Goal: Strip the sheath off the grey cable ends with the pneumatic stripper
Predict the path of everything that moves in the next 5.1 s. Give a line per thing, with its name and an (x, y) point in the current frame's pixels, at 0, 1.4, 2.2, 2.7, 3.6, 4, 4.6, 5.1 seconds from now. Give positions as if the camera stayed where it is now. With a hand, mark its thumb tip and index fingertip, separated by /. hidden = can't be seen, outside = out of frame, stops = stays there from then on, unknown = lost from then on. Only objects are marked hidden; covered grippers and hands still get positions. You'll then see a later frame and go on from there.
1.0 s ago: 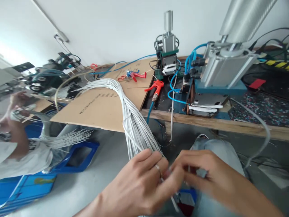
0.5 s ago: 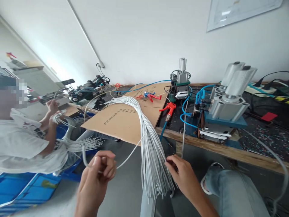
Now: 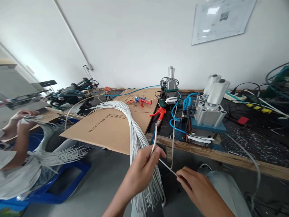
grey cable: (154, 143) hidden (178, 148) (182, 148) (181, 153) (180, 149) stops
grey cable: (169, 169) (195, 172) (192, 175) (189, 183) (183, 188) (188, 174) stops
right hand: (179, 176)/(177, 183) (206, 158)/(196, 167) (198, 162)/(192, 176) (192, 169)/(195, 187) (186, 173)/(188, 193) (194, 160)/(188, 170) (192, 160)/(187, 170) (192, 156)/(187, 168)

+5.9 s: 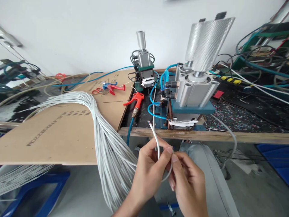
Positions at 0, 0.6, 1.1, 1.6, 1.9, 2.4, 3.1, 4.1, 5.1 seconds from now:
grey cable: (158, 146) (162, 143) (164, 128) (173, 148) (174, 134) (150, 126) (153, 123) (155, 124) hidden
grey cable: (168, 176) (168, 175) (174, 164) (183, 148) (182, 146) (181, 146) (183, 143) (183, 142) hidden
left hand: (173, 146)/(169, 156) (176, 143)/(172, 154) (179, 132)/(178, 140) (174, 149)/(178, 153) (174, 145)/(178, 150) (163, 136)/(171, 144) (165, 133)/(175, 141) (168, 134)/(175, 140) unknown
right hand: (172, 153)/(168, 166) (172, 152)/(167, 167) (183, 155)/(175, 151) (191, 143)/(184, 140) (191, 139)/(185, 137) (193, 137)/(186, 135) (195, 134)/(186, 132) (193, 132)/(186, 131) unknown

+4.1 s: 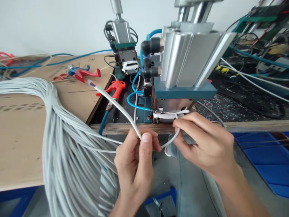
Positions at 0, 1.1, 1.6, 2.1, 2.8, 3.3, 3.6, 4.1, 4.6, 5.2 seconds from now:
grey cable: (129, 118) hidden hidden (140, 128) (138, 120) (136, 145) (131, 153) (135, 152) (166, 165) hidden
grey cable: (170, 142) hidden hidden (166, 147) (166, 144) (154, 213) outside (153, 215) hidden hidden

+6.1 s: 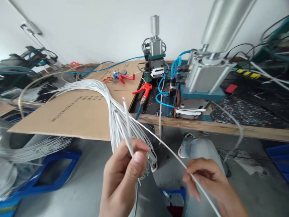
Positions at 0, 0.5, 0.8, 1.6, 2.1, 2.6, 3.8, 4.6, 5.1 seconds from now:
grey cable: (124, 133) (178, 133) (171, 134) (172, 127) (172, 131) (159, 138) (163, 141) (159, 140) (164, 142)
grey cable: (129, 130) (181, 136) (174, 137) (176, 131) (177, 135) (161, 140) (165, 141) (162, 138) (166, 142)
grey cable: (176, 157) (181, 158) (178, 158) (178, 151) (175, 165) (165, 173) (167, 171) (165, 168) (166, 171)
left hand: (138, 150)/(147, 149) (185, 140)/(184, 142) (186, 143)/(184, 150) (173, 149)/(175, 154) (178, 146)/(174, 150) (170, 153)/(164, 157) (174, 147)/(169, 154) (174, 145)/(168, 152) (176, 147)/(170, 154)
right hand: (194, 177)/(188, 172) (174, 161)/(174, 181) (172, 160)/(168, 175) (179, 152)/(186, 171) (177, 149)/(178, 168) (166, 155)/(168, 171) (172, 152)/(168, 164) (172, 150)/(167, 162) (171, 153)/(167, 165)

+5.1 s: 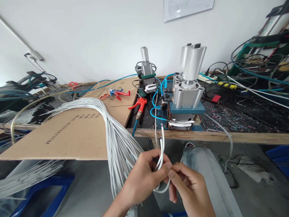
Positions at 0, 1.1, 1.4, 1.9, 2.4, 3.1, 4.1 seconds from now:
grey cable: (161, 157) (157, 142) (161, 137) (170, 144) (173, 144) stops
grey cable: (163, 157) (159, 143) (164, 139) (173, 145) (176, 146) stops
grey cable: (165, 189) (167, 178) (178, 157) (183, 148) (183, 144) (184, 142) (183, 141)
left hand: (172, 161)/(167, 169) (173, 146)/(167, 156) (177, 144)/(172, 142) (172, 152)/(178, 153) (174, 150)/(180, 152) (174, 148)/(181, 148) (174, 147)/(180, 146)
right hand: (167, 168)/(165, 182) (171, 170)/(166, 166) (187, 148)/(181, 143) (191, 137)/(185, 134) (190, 134)/(184, 131) (189, 132)/(184, 128) (189, 131)/(183, 128)

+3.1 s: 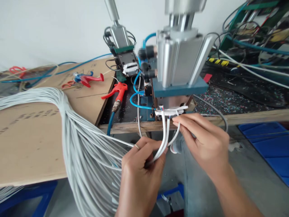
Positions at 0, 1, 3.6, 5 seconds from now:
grey cable: (163, 142) (160, 141) (148, 151) hidden
grey cable: (167, 143) (164, 142) (153, 155) hidden
grey cable: (174, 138) (174, 137) (167, 172) hidden
left hand: (162, 149)/(171, 147) (162, 147)/(169, 144) (169, 201)/(163, 174) unknown
right hand: (181, 123)/(174, 120) (180, 123)/(173, 119) (176, 180)/(157, 185) (139, 215)/(129, 215)

